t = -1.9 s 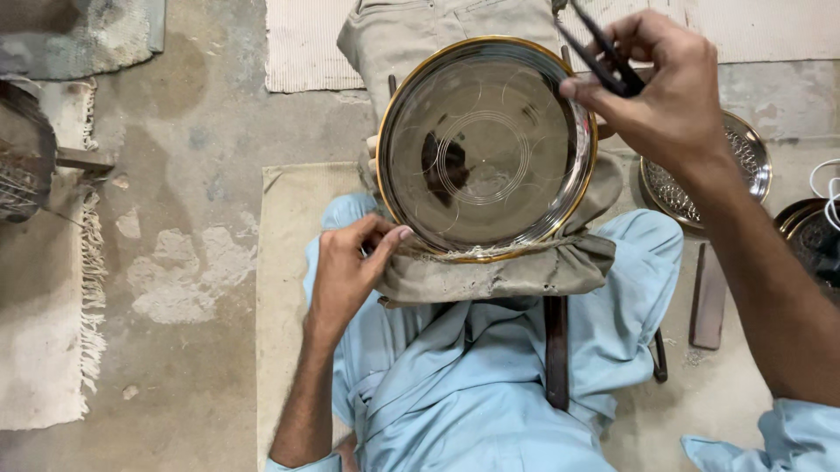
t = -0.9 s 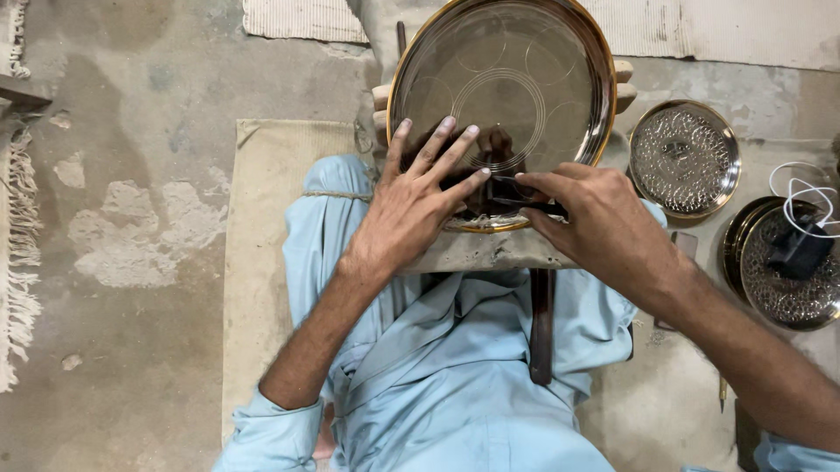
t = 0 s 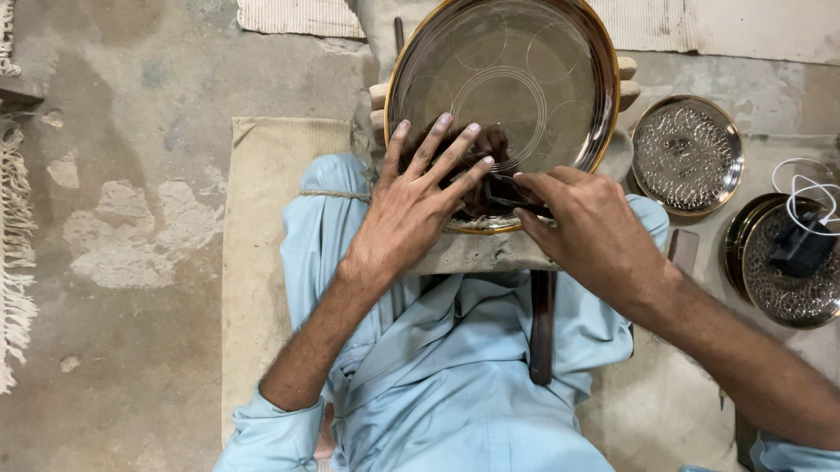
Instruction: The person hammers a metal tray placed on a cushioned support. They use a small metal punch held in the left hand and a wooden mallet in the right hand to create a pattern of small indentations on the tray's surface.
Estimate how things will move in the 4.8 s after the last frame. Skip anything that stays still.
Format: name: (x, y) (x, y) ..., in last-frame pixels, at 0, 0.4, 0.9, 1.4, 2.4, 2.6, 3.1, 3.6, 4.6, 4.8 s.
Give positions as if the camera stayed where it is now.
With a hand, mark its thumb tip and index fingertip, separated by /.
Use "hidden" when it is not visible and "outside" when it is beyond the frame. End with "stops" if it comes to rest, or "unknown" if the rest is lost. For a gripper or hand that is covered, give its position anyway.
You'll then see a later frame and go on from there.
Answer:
black metal divider compass: (528, 205) (523, 201) (515, 202) (490, 194) (492, 209) (496, 214) (511, 195) (527, 173) (515, 191) (517, 203)
left hand: (450, 197)/(490, 160) (449, 198)/(491, 170) (452, 198)/(492, 172) (392, 162)/(438, 112) (462, 257)/(476, 236) (446, 259)/(471, 240) (486, 202)/(489, 185) (493, 196)/(503, 165) (480, 208)/(505, 179) (481, 211)/(509, 185)
right hand: (520, 215)/(521, 178) (519, 214)/(518, 178) (516, 211)/(517, 176) (532, 203)/(496, 180) (503, 228)/(508, 220) (507, 226)/(508, 217) (506, 185)/(476, 143) (545, 199)/(522, 119) (540, 216)/(519, 199) (537, 235)/(513, 209)

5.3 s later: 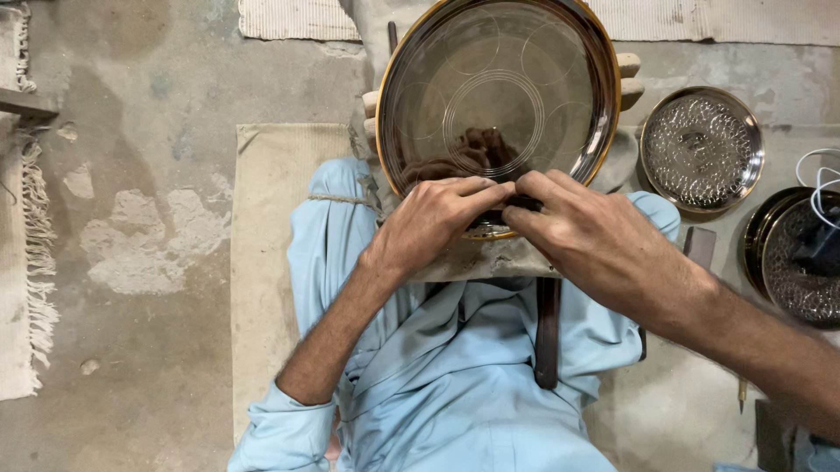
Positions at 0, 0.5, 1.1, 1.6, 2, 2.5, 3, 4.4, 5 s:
black metal divider compass: (518, 202) (516, 209) (521, 222) (532, 201) (517, 201) (513, 211) (508, 220) (444, 220) (502, 207)
left hand: (480, 218)/(511, 183) (482, 218)/(511, 187) (483, 224)/(513, 195) (483, 214)/(510, 186) (484, 202)/(497, 183) (472, 207)/(473, 202) (485, 215)/(496, 202) (393, 168)/(393, 141) (395, 172)/(393, 142)
right hand: (534, 233)/(516, 210) (537, 241)/(513, 216) (538, 254)/(517, 231) (539, 234)/(524, 213) (514, 210)/(506, 189) (441, 187)/(440, 125) (509, 241)/(512, 211) (485, 256)/(490, 251) (528, 199)/(536, 215)

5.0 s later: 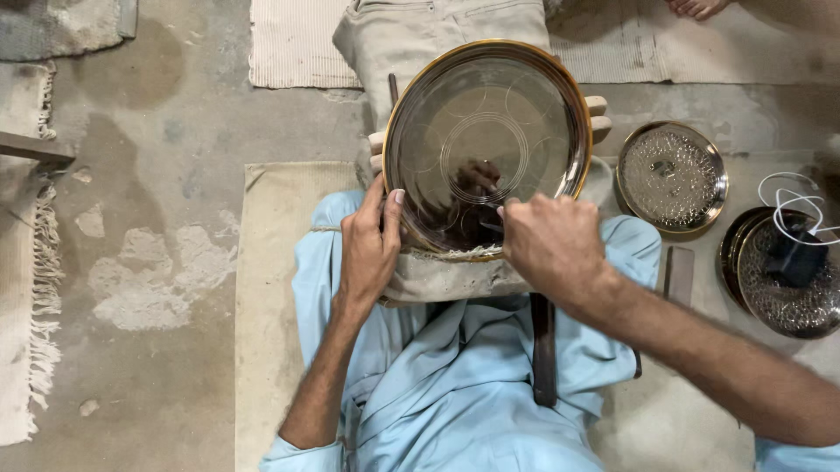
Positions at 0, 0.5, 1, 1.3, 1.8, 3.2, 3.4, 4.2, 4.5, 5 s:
black metal divider compass: (496, 218) (706, 278) (678, 364) (668, 384) stops
long wooden mallet stick: (542, 334) (542, 334) (542, 334) (542, 334) (542, 334) (542, 334) (542, 334) (546, 324) (614, 310) (729, 250)
small metal punch: hidden hidden hidden hidden hidden hidden (298, 287) (311, 273) (397, 250) (375, 190)
left hand: (396, 195)/(394, 169) (367, 236)/(361, 214) (356, 259)/(347, 241) (368, 280)/(347, 249) (389, 321)/(376, 289) (341, 339)/(337, 307) (325, 327)/(318, 297) (332, 262)/(329, 258) (420, 241)/(408, 256) (402, 175)/(393, 178)
right hand: (518, 216)/(526, 230) (711, 264)/(710, 249) (674, 369)/(693, 351) (609, 342)/(610, 322) (591, 354)/(611, 323) (595, 318)/(609, 298) (600, 327)/(609, 308) (528, 330)/(540, 312) (610, 297)/(591, 302) (640, 281)/(657, 270)

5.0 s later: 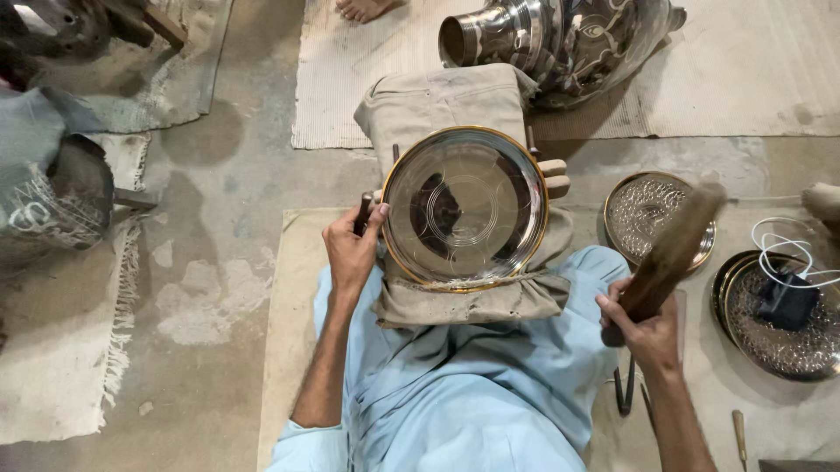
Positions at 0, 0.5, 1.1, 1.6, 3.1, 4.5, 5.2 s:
long wooden mallet stick: (663, 265) (585, 225) (567, 233) (555, 225) (552, 205) (566, 248) (593, 274)
small metal punch: (362, 216) (411, 230) (462, 215) (471, 228) (464, 225) (473, 236) (493, 238)
left hand: (381, 203)/(378, 207) (419, 226)/(413, 218) (468, 241)/(460, 196) (470, 248)/(481, 216) (463, 244)/(461, 209) (468, 253)/(490, 218) (476, 251)/(503, 224)
right hand: (602, 298)/(618, 288) (559, 270)/(571, 245) (554, 275)/(566, 238) (561, 269)/(575, 225) (577, 228)/(567, 182) (576, 269)/(586, 219) (564, 301)/(576, 299)

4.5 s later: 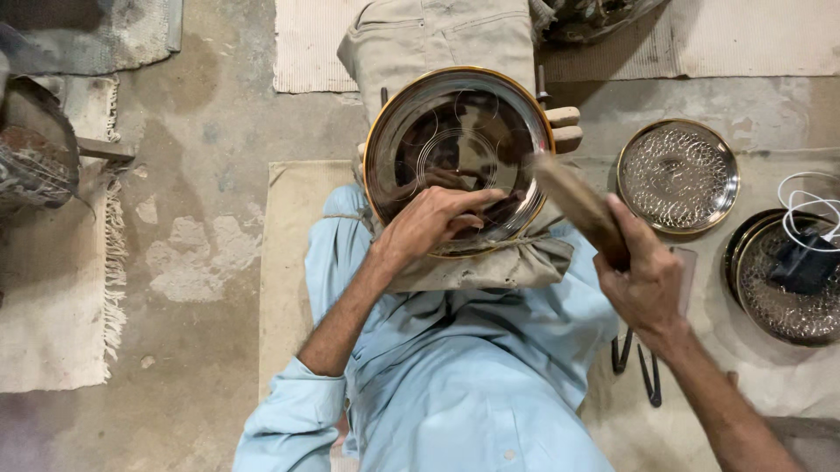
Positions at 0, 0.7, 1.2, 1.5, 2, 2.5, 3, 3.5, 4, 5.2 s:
long wooden mallet stick: (588, 219) (615, 242) (587, 249) (616, 255) (610, 215) (580, 171) (575, 152) (545, 145) (524, 140) (552, 148)
small metal punch: (483, 206) (506, 208) (512, 213) (514, 210) (502, 200) (485, 192) (459, 185) (440, 189) (437, 190) (440, 203)
left hand: (476, 225)/(503, 187) (485, 222)/(518, 194) (482, 224)/(523, 201) (483, 219)/(520, 198) (480, 216)/(505, 184) (471, 213)/(482, 172) (459, 205)/(452, 168) (455, 206)/(434, 178) (454, 205)/(429, 176) (455, 208)/(436, 187)
right hand: (597, 246)/(616, 193) (581, 274)/(594, 271) (576, 270)/(596, 263) (573, 271)/(583, 269) (578, 251)/(594, 241) (579, 224)/(587, 184) (600, 158)/(550, 124) (563, 146)/(504, 116) (563, 153)/(512, 107) (556, 149)/(488, 128)

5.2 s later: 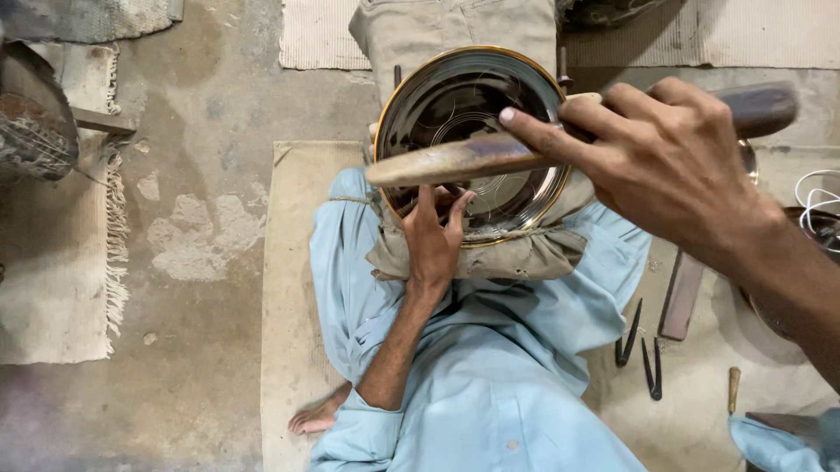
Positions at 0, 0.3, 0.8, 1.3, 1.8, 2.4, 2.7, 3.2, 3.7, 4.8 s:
long wooden mallet stick: (577, 138) (541, 132) (556, 123) (586, 136) (591, 192) (599, 202) (601, 210) (599, 200) (605, 187) (581, 134)
small metal punch: (450, 191) (451, 179) (464, 172) (485, 173) (504, 190) (510, 194) (515, 193) (495, 188) (499, 189) (470, 180)
left hand: (465, 197)/(446, 176) (472, 192)/(447, 165) (475, 190)/(458, 155) (485, 198)/(482, 153) (491, 208)/(512, 168) (485, 213)/(518, 173) (485, 214)/(518, 176) (482, 207)/(497, 165) (485, 211)/(501, 167) (469, 206)/(463, 165)
right hand: (580, 139)/(511, 114) (568, 155)/(531, 100) (598, 162)/(570, 91) (617, 179)/(602, 114) (627, 230)/(610, 171) (622, 244)/(622, 187) (623, 244)/(624, 194) (607, 251)/(625, 192) (612, 245)/(629, 178) (607, 171)/(605, 106)

